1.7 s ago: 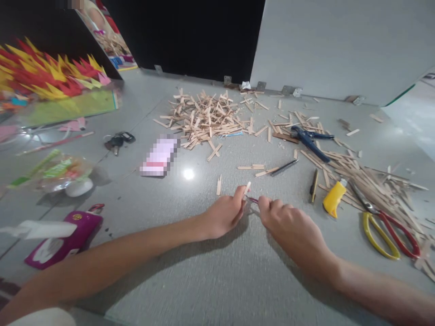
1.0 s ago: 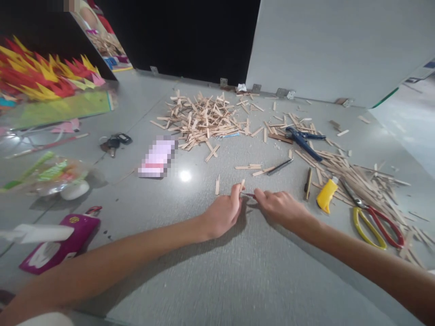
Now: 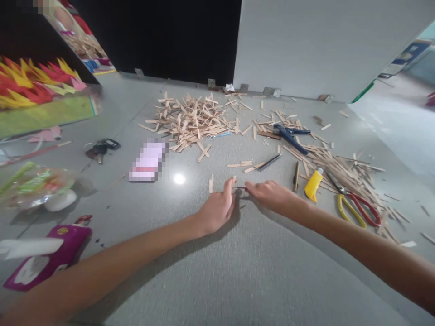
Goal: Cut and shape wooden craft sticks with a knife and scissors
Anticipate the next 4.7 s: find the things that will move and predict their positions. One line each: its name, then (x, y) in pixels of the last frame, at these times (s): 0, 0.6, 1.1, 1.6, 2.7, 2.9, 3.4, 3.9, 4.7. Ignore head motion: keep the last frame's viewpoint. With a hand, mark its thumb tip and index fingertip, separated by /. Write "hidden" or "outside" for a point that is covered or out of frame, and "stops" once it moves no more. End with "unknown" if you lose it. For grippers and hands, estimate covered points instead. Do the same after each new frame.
purple craft knife: (245, 189) (245, 191) (245, 192) (244, 190) (244, 194) (244, 194) (242, 194) (237, 191) (237, 191)
left hand: (234, 196)/(236, 181) (235, 197)/(237, 182) (235, 196)/(237, 183) (235, 195)/(237, 182) (235, 200)/(240, 184) (238, 200)/(241, 182) (237, 196)/(239, 193) (237, 199)/(240, 180) (234, 198)/(237, 182)
right hand: (257, 191)/(251, 194) (256, 191)/(253, 195) (255, 191)/(253, 196) (257, 191)/(252, 195) (253, 196)/(245, 193) (258, 196)/(248, 192) (255, 194)/(252, 203) (253, 194)/(249, 200) (251, 192)/(247, 197)

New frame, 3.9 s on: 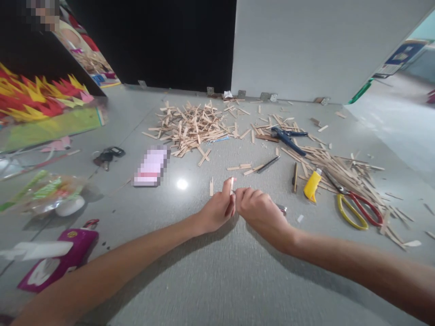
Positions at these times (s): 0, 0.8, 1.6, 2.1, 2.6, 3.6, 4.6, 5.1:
purple craft knife: (237, 193) (237, 192) (239, 192) (238, 193) (238, 193) (247, 190) (254, 202) (247, 195)
wooden craft stick: (232, 184) (232, 185) (232, 186) (232, 184) (231, 185) (242, 186) (240, 188) (233, 184)
left hand: (237, 201)/(239, 182) (235, 200)/(237, 184) (236, 197)/(238, 187) (234, 202)/(237, 183) (234, 200)/(236, 185) (238, 196)/(242, 191) (235, 195)/(238, 205) (229, 193)/(232, 203)
right hand: (252, 195)/(249, 201) (251, 193)/(247, 198) (250, 188)/(248, 193) (247, 190)/(249, 198) (249, 191)/(247, 198) (248, 193)/(245, 194) (265, 209)/(261, 216) (249, 198)/(250, 204)

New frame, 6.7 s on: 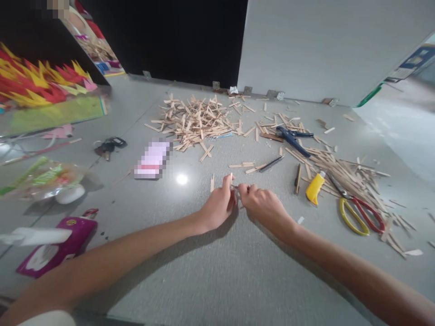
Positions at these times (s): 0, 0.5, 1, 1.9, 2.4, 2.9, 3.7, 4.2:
purple craft knife: (239, 188) (237, 187) (235, 190) (263, 208) (264, 211) (242, 190) (243, 196) (246, 198)
left hand: (234, 200)/(237, 183) (234, 197)/(235, 181) (234, 196)/(235, 180) (236, 197)/(235, 183) (235, 199)/(235, 183) (235, 192)/(239, 177) (235, 186)/(237, 198) (237, 190)/(232, 208)
right hand: (252, 193)/(249, 197) (250, 193)/(245, 194) (248, 193)/(243, 191) (246, 194)/(241, 192) (242, 193)/(239, 194) (247, 196)/(242, 198) (242, 201)/(238, 207) (246, 199)/(257, 215)

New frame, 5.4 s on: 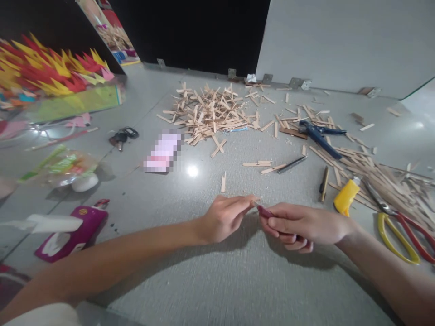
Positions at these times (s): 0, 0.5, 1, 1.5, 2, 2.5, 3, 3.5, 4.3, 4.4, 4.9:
purple craft knife: (265, 213) (262, 194) (259, 191) (256, 190) (253, 190) (251, 187) (246, 187) (258, 195) (273, 188) stops
wooden craft stick: (256, 200) (249, 183) (249, 182) (247, 179) (245, 180) (244, 177) (240, 178) (252, 184) (256, 170) (253, 166) (253, 170)
left hand: (251, 206)/(261, 205) (253, 197)/(258, 178) (247, 198)/(254, 181) (246, 195)/(252, 176) (244, 194)/(250, 176) (242, 194)/(248, 175) (239, 196)/(246, 175) (249, 199)/(258, 180) (253, 178)/(246, 194) (252, 176)/(244, 193) (248, 179)/(244, 192)
right hand: (263, 223)/(278, 235) (279, 202)/(261, 201) (269, 197)/(264, 211) (270, 197)/(264, 207) (265, 192)/(261, 206) (265, 191)/(262, 199) (266, 195)/(257, 197) (267, 198)/(261, 202) (274, 193)/(268, 185) (274, 195)/(266, 185) (279, 199)/(267, 187)

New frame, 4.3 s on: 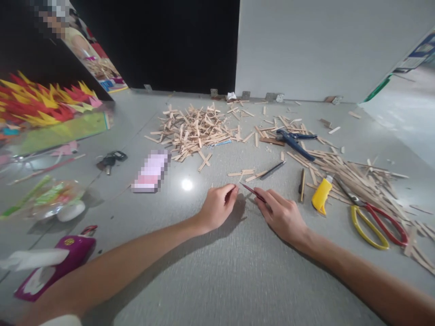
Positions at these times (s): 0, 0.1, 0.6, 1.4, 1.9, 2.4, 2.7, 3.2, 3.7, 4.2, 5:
wooden craft stick: (240, 179) (236, 175) (237, 179) (239, 184) (239, 183) (239, 178) (251, 190) (248, 189) (241, 179) (243, 193) (243, 193)
left hand: (238, 187)/(232, 202) (236, 185)/(231, 201) (233, 188)/(231, 201) (236, 192)/(227, 205) (237, 191)/(227, 205) (237, 189)/(232, 204) (243, 201)/(244, 206) (235, 188)/(234, 201) (239, 185)/(246, 183) (247, 193)/(247, 196) (245, 192)/(247, 196)
right hand: (257, 199)/(252, 191) (258, 201)/(251, 192) (262, 203)/(250, 193) (270, 203)/(254, 198) (273, 209)/(254, 198) (269, 208)/(255, 197) (248, 206)/(256, 220) (241, 206)/(251, 221) (254, 195)/(260, 207) (255, 198)/(259, 208) (255, 198)/(256, 206)

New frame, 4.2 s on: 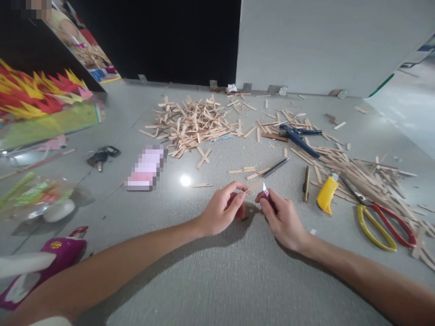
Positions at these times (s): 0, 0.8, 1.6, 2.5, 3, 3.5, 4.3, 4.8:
purple craft knife: (267, 194) (266, 194) (277, 196) (273, 200) (269, 200) (269, 201) (266, 204) (264, 205)
wooden craft stick: (245, 193) (245, 193) (256, 192) (258, 204) (256, 205) (258, 205) (255, 207) (254, 208)
left hand: (249, 193)/(249, 196) (246, 192)/(248, 196) (248, 193)/(253, 196) (254, 204)/(253, 212) (254, 205)/(252, 212) (251, 207)/(258, 208) (250, 210)/(262, 207) (244, 209)/(249, 220)
right hand: (257, 198)/(261, 209) (257, 198)/(258, 207) (264, 198)/(259, 200) (262, 201)/(274, 215) (260, 203)/(272, 216) (258, 203)/(271, 217) (256, 206)/(271, 219) (255, 207)/(271, 219)

